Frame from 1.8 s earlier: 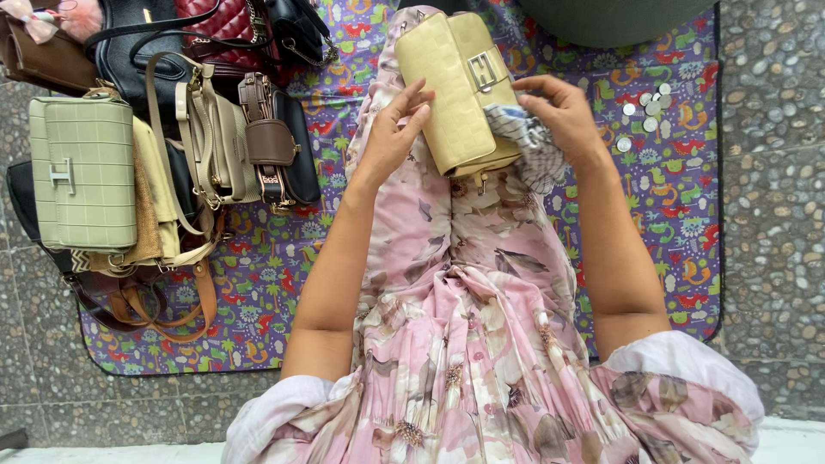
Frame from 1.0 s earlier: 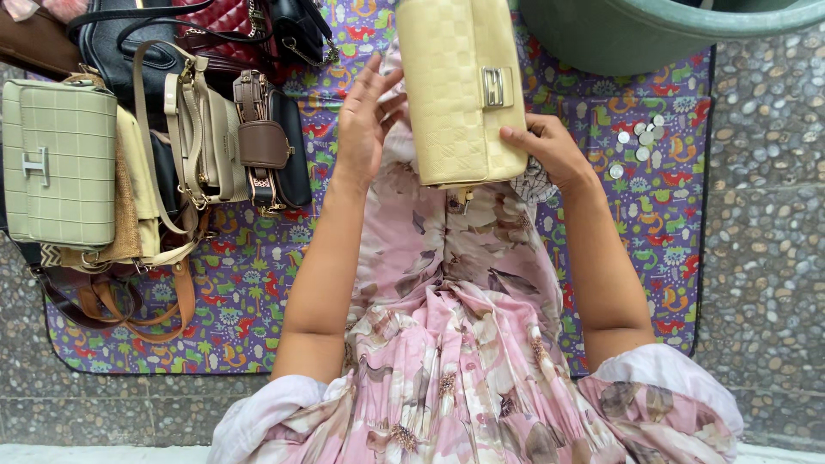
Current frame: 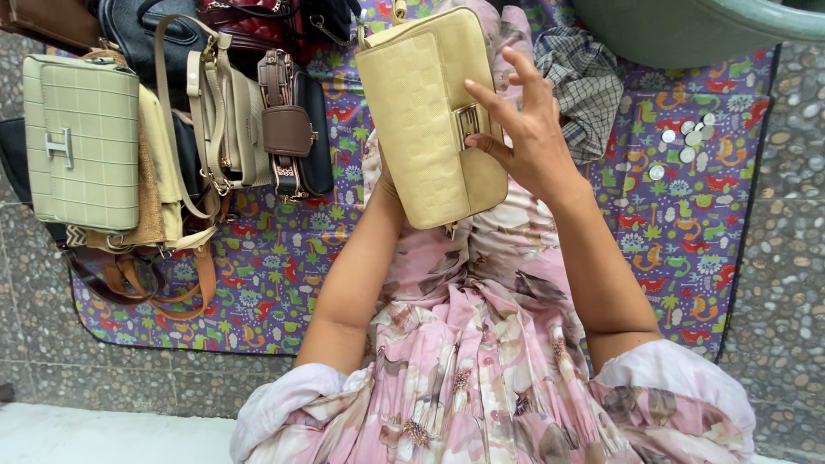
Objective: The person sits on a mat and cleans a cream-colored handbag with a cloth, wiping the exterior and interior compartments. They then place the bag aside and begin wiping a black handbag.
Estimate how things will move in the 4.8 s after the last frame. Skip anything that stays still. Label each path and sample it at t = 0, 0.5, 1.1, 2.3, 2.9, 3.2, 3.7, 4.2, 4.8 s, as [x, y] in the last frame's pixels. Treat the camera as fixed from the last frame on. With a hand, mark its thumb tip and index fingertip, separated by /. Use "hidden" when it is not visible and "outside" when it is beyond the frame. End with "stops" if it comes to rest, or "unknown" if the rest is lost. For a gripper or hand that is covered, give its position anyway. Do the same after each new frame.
cream handbag with metal clasp: [433, 119] [436, 116] [447, 113] [454, 100] [463, 101] [463, 104] [482, 103] [480, 106] [488, 102]
left hand: [405, 104]/[441, 91] [412, 107]/[443, 95] [421, 103]/[446, 88] [427, 80]/[464, 57] [430, 89]/[464, 74] [434, 86]/[467, 66] [451, 95]/[491, 82] [455, 84]/[501, 67] [454, 99]/[484, 84]
right hand: [467, 144]/[470, 86] [476, 149]/[479, 100] [481, 100]/[485, 87] [489, 80]/[490, 67] [498, 74]/[507, 73] [497, 78]/[498, 72] [514, 110]/[513, 78] [521, 106]/[519, 86] [518, 106]/[520, 91]

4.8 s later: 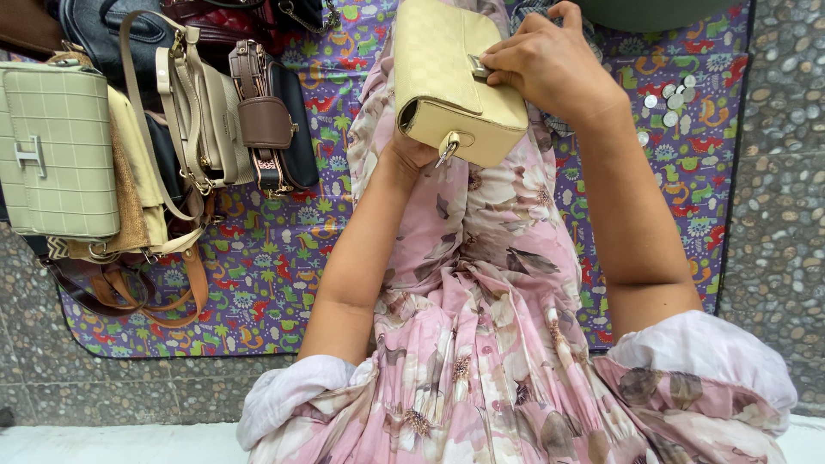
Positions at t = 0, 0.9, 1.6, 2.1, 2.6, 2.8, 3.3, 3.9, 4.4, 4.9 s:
cream handbag with metal clasp: [460, 80] [498, 64] [458, 69] [464, 78] [463, 76] [472, 85] [467, 75] [473, 81] [468, 76] [465, 77]
blue and white checked cloth: [548, 26] [548, 26] [556, 59] [504, 39] [517, 82] [524, 55] [521, 96] [526, 106] [534, 96] [529, 58]
left hand: [426, 80]/[455, 62] [438, 65]/[429, 46] [427, 64]/[431, 52] [423, 72]/[435, 62] [441, 68]/[443, 68] [452, 77]/[448, 66] [408, 64]/[432, 52] [428, 71]/[438, 53] [450, 84]/[438, 59] [448, 76]/[441, 61]
right hand: [492, 82]/[493, 66] [536, 75]/[527, 26] [560, 82]/[563, 72] [445, 95]/[441, 68] [457, 123]/[457, 107] [466, 75]/[471, 52] [452, 139]/[453, 123] [455, 135]/[457, 123] [470, 110]/[477, 93] [462, 78]/[465, 61]

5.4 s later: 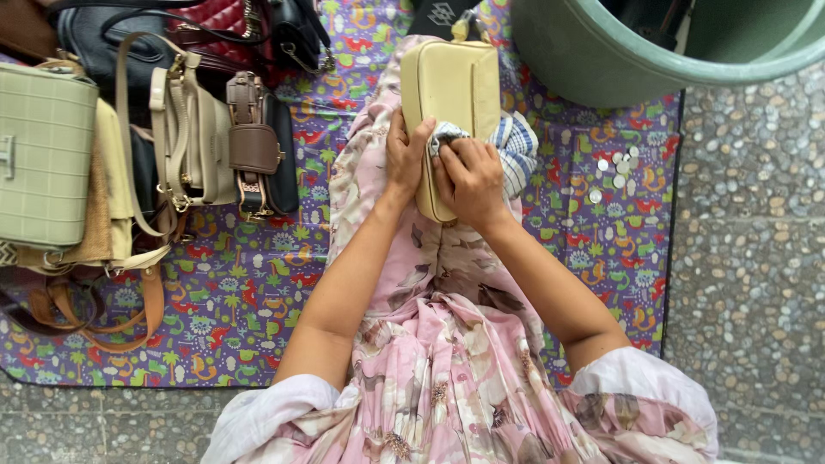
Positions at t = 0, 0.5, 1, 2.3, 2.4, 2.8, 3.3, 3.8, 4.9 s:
cream handbag with metal clasp: [450, 121] [422, 115] [434, 97] [427, 110] [419, 106] [435, 119] stops
blue and white checked cloth: [503, 146] [468, 81] [482, 113] [451, 83] [450, 135] [438, 61] [456, 19] [455, 53] [440, 23]
left hand: [428, 119]/[425, 108] [439, 130]/[403, 102] [424, 25]/outside outside/[429, 10] outside/[426, 6] outside/[442, 12] outside/[452, 14] [391, 11]/[455, 27] [390, 11]/outside
right hand: [437, 159]/[442, 148] [456, 38]/[463, 17] [446, 48]/[449, 25] [416, 118]/[410, 100] [419, 171]/[414, 160] [425, 101]/[423, 88] [432, 50]/[438, 21] [435, 94]/[436, 74] [426, 52]/[433, 29]

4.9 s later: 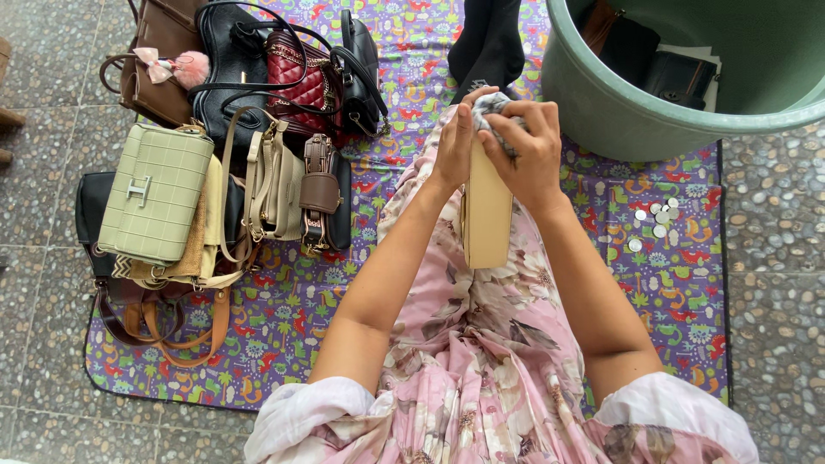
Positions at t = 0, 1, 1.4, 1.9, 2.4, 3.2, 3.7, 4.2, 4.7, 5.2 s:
cream handbag with metal clasp: [487, 191] [547, 189] [568, 186] [599, 136] [580, 78] [482, 143] [470, 158] [471, 157] [473, 167] [449, 163]
blue and white checked cloth: [495, 116] hidden hidden [628, 284] [582, 248] [534, 210] [524, 210] [491, 101] [468, 65] [436, 137]
left hand: [457, 107]/[494, 92] [546, 100]/[524, 54] [567, 106]/[517, 61] [553, 97]/[559, 87] [521, 47]/[540, 35] [439, 122]/[481, 115] [427, 137]/[461, 126] [430, 133]/[464, 128] [441, 132]/[478, 129] [423, 141]/[455, 136]
right hand: [483, 136]/[490, 120] [534, 195]/[576, 118] [596, 188]/[621, 112] [650, 134]/[663, 48] [653, 33]/outside [499, 123]/[497, 98] [466, 128]/[465, 116] [466, 126]/[471, 97] [451, 103]/[453, 67] [432, 182]/[427, 139]

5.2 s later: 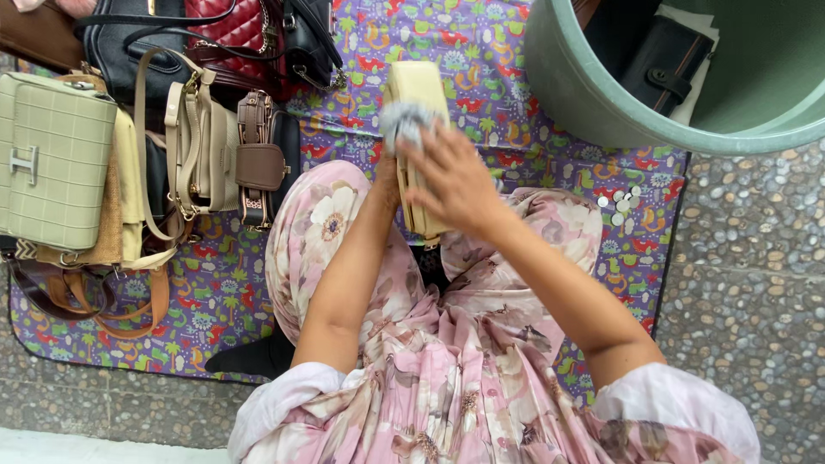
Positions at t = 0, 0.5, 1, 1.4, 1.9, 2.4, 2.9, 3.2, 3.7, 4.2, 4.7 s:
cream handbag with metal clasp: [420, 148] [408, 143] [414, 140] [435, 173] [425, 134] [423, 141] [442, 145] stops
blue and white checked cloth: [410, 126] [396, 147] [412, 154] [417, 104] [475, 135] [488, 152] [484, 156] [477, 139] [477, 192] [478, 238] [492, 233]
left hand: [393, 120]/[430, 117] [381, 123]/[415, 111] [385, 124]/[422, 102] [395, 132]/[422, 107] [376, 125]/[420, 97] [386, 125]/[418, 100] [416, 113]/[443, 95] [436, 110]/[454, 97] [431, 112]/[457, 99] [408, 115]/[449, 104] [399, 117]/[441, 100]
right hand: [402, 193]/[401, 140] [381, 205]/[373, 166] [375, 223]/[385, 171] [396, 163]/[398, 117] [507, 147]/[479, 129] [488, 148]/[445, 129] [477, 139]/[445, 140] [491, 133]/[462, 111] [480, 125]/[451, 125] [480, 130]/[462, 138] [447, 166]/[449, 134]

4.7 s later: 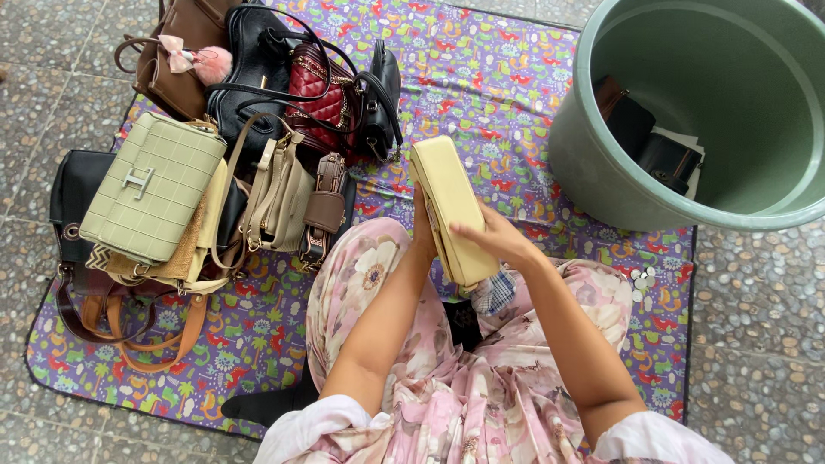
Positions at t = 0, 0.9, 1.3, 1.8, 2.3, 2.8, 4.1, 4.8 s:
cream handbag with metal clasp: [454, 211] [467, 201] [453, 201] [447, 195] [467, 220] [472, 218] [441, 193] [447, 191]
blue and white checked cloth: [490, 291] [505, 277] [491, 186] [494, 219] [503, 187] [508, 206] [496, 237] [469, 234]
left hand: [414, 186]/[450, 177] [444, 200]/[462, 194] [441, 197]/[461, 194] [428, 191]/[451, 190] [465, 225]/[474, 218] [466, 224]/[475, 218] [434, 204]/[449, 192] [423, 189]/[445, 190]
right hand: [454, 222]/[456, 200] [498, 208]/[491, 197] [478, 213]/[489, 177] [502, 218]/[487, 200] [479, 189]/[477, 165] [479, 192]/[462, 172] [488, 224]/[474, 207] [456, 251]/[443, 243]

